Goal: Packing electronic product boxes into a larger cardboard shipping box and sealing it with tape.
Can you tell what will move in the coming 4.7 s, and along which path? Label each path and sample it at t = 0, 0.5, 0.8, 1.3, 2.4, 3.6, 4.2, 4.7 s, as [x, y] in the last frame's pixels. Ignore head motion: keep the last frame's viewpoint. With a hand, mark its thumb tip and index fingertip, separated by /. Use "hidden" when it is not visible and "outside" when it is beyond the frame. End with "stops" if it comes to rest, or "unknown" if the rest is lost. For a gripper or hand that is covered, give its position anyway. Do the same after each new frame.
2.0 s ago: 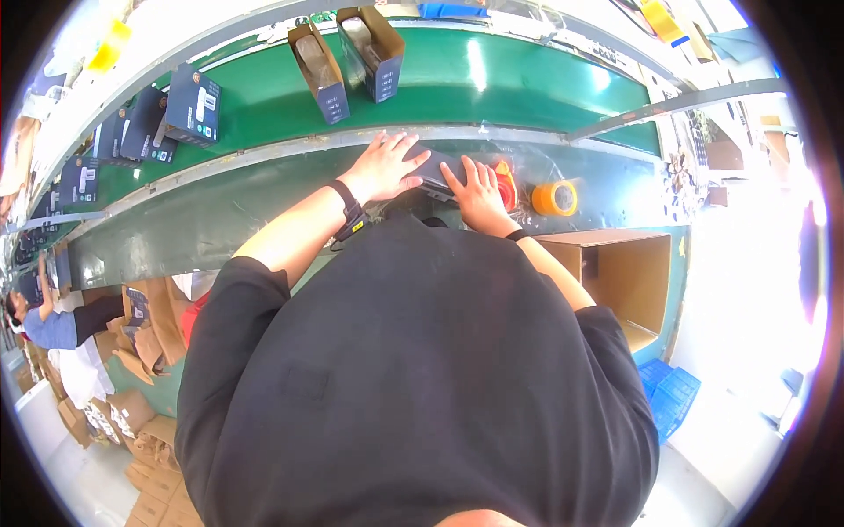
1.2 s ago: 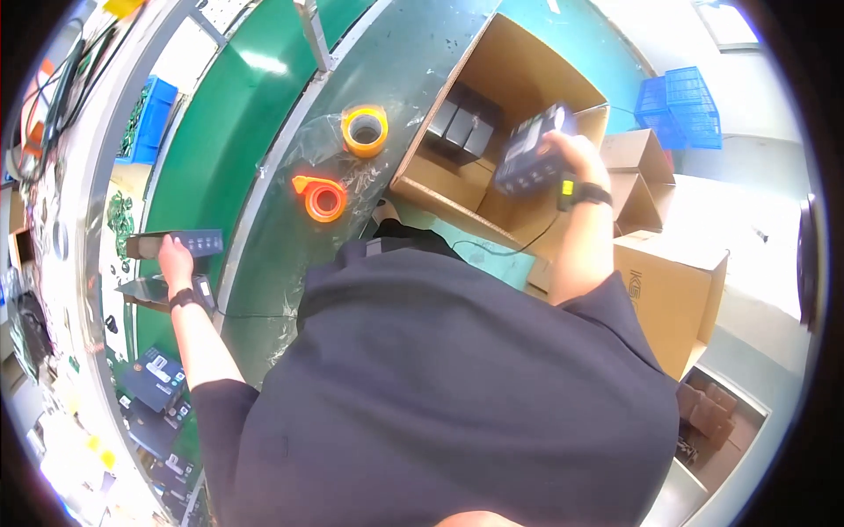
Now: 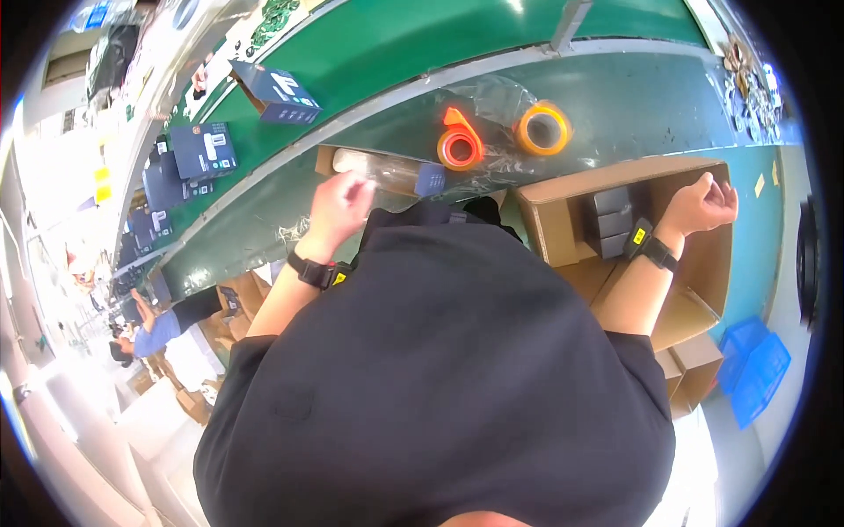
dark blue product box: [382, 173] [382, 163] [373, 162] [364, 175] [349, 181] [644, 259] [615, 260] [612, 262]
dark blue product box: [276, 94] [276, 94] [276, 94] [276, 94] [276, 94] [304, 125] [343, 168] [343, 168]
left hand: [365, 184]/[363, 177] [337, 149]/[343, 141] [346, 157]/[339, 131] [355, 176]/[355, 146] [347, 179]/[347, 153] [305, 137]/[302, 130] [344, 185]/[341, 187] [339, 185]/[339, 184]
right hand: [708, 176]/[720, 187] [437, 183]/[436, 133] [434, 178]/[439, 144] [420, 197]/[414, 160] [401, 185]/[381, 146] [637, 246]/[652, 255] [598, 251]/[601, 259] [597, 256]/[591, 249]

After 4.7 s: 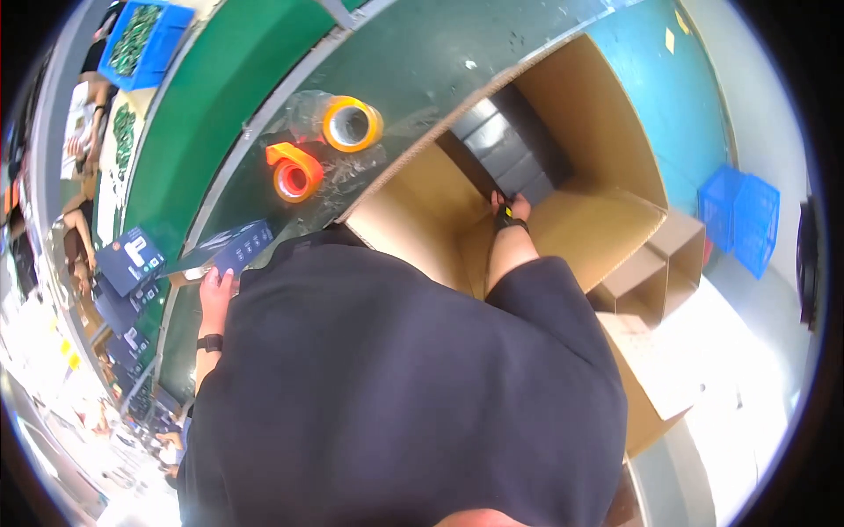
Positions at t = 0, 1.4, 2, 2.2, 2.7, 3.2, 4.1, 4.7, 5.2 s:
dark blue product box: [224, 252] [214, 266] [209, 279] [207, 277] [200, 289] [372, 286] [453, 159] [469, 158] hidden
dark blue product box: [129, 260] [129, 260] [129, 260] [129, 260] [129, 260] [141, 252] [239, 257] [246, 250] [256, 229]
left hand: [227, 270]/[228, 268] [207, 270]/[189, 256] [214, 279]/[201, 264] [213, 278]/[201, 263] [175, 285]/[163, 278] [143, 261]/[144, 261] [226, 273]/[228, 259] [189, 297]/[191, 290] [200, 256]/[208, 243]
right hand: [516, 193]/[507, 189] [246, 232]/[227, 216] [246, 252]/[221, 236] [246, 254]/[220, 238] [235, 269]/[199, 263] [490, 370]/[541, 296] [427, 160]/[449, 163] [445, 165]/[447, 163] [305, 206]/[291, 193]

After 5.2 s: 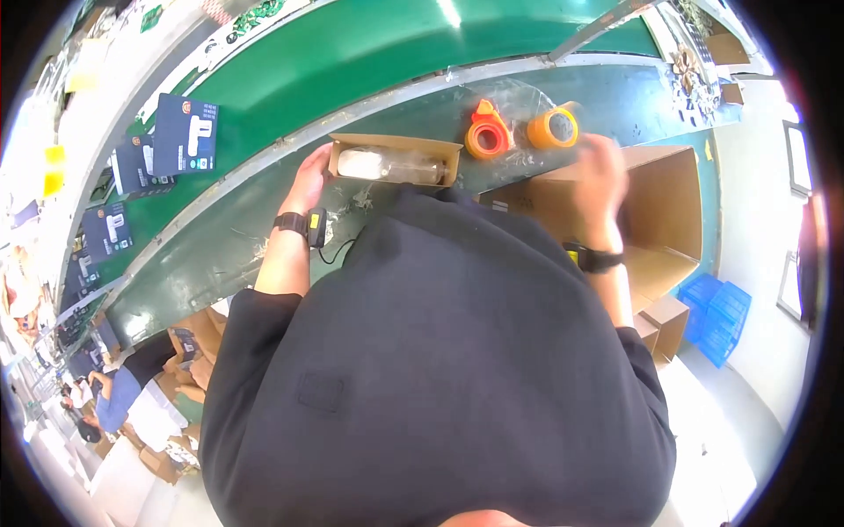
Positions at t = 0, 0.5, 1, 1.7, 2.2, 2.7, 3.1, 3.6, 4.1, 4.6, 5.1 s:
dark blue product box: [394, 161] [406, 160] [407, 159] [405, 161] [406, 165] [385, 173] [392, 160] [669, 156] [606, 238] [554, 220] [527, 214]
dark blue product box: [185, 134] [185, 134] [185, 134] [185, 134] [185, 134] [185, 134] [194, 120] [210, 114] [350, 173] [387, 158] [378, 158]
left hand: [327, 148]/[340, 143] [352, 160]/[359, 130] [371, 174]/[378, 151] [365, 171]/[375, 148] [362, 177]/[371, 151] [358, 175]/[368, 150] [192, 161]/[168, 155] [208, 151]/[207, 151] [391, 152]/[390, 152] [430, 143]/[427, 137] [302, 186]/[302, 176]
right hand: [585, 153]/[585, 139] [448, 167]/[432, 143] [438, 186]/[428, 151] [441, 182]/[427, 153] [429, 193]/[417, 159] [396, 185]/[376, 149] [415, 185]/[387, 152] [684, 234]/[711, 208] [615, 225]/[615, 234] [548, 200]/[558, 213] [543, 202]/[541, 201]

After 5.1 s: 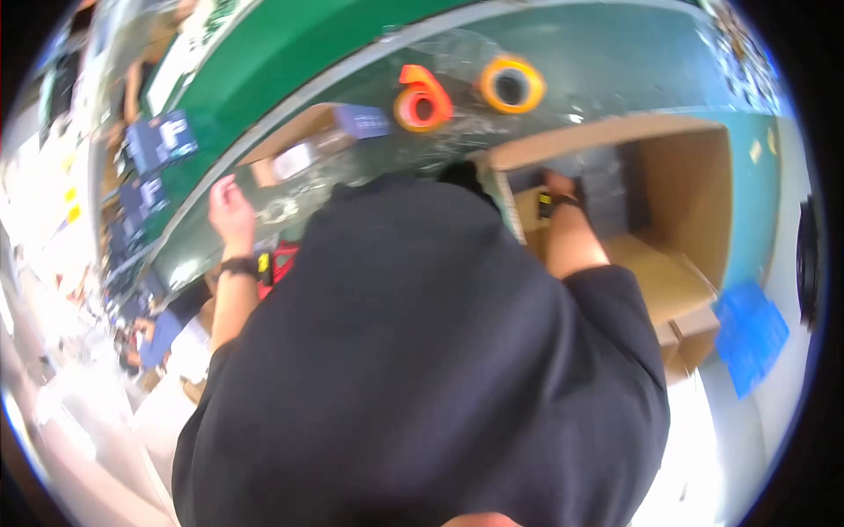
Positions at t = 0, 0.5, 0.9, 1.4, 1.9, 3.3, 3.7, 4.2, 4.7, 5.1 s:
dark blue product box: [543, 180] hidden hidden hidden hidden hidden hidden [559, 198] [559, 198] hidden
dark blue product box: [316, 141] [320, 133] [333, 129] [349, 156] [351, 146] [721, 283] [614, 241] [561, 219] hidden hidden
dark blue product box: [161, 141] [161, 141] [161, 141] [161, 141] [161, 141] [184, 124] [242, 147] [352, 153] [343, 166] [344, 164]
left hand: [244, 182]/[242, 174] [277, 168]/[281, 156] [301, 157]/[281, 132] [305, 184]/[295, 148] [310, 173]/[309, 148] [183, 142]/[179, 138] [247, 136]/[245, 131] [355, 153]/[359, 134] [255, 201]/[264, 200] [313, 181]/[298, 160]
right hand: [555, 170]/[555, 169] [675, 128]/[679, 124] [365, 111]/[357, 83] [382, 174]/[361, 130] [370, 166]/[364, 122] [674, 368]/[696, 346] [618, 226]/[624, 238] [547, 188]/[550, 198] [620, 167]/[616, 167] [456, 86]/[449, 59]

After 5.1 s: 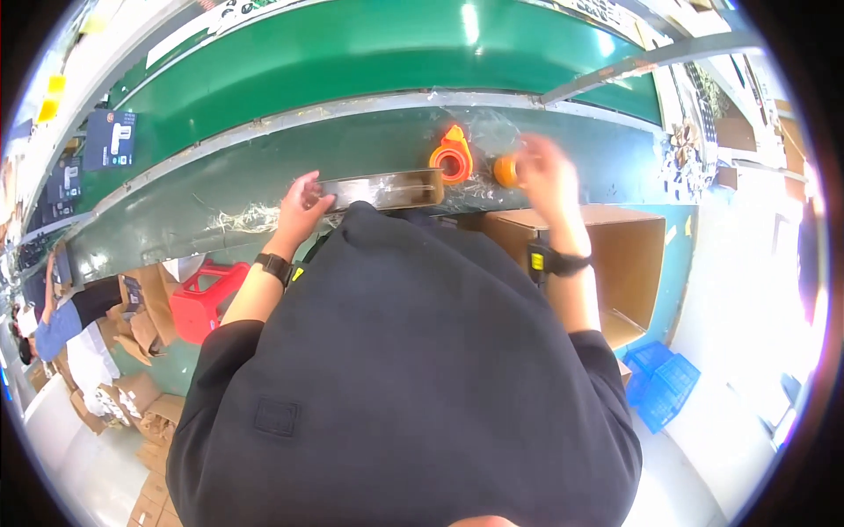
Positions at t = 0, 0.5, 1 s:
left hand: [329, 197]/[318, 171] [334, 202]/[344, 175] [358, 197]/[371, 174]
right hand: [526, 163]/[526, 143] [443, 212]/[416, 171] [428, 206]/[422, 173]

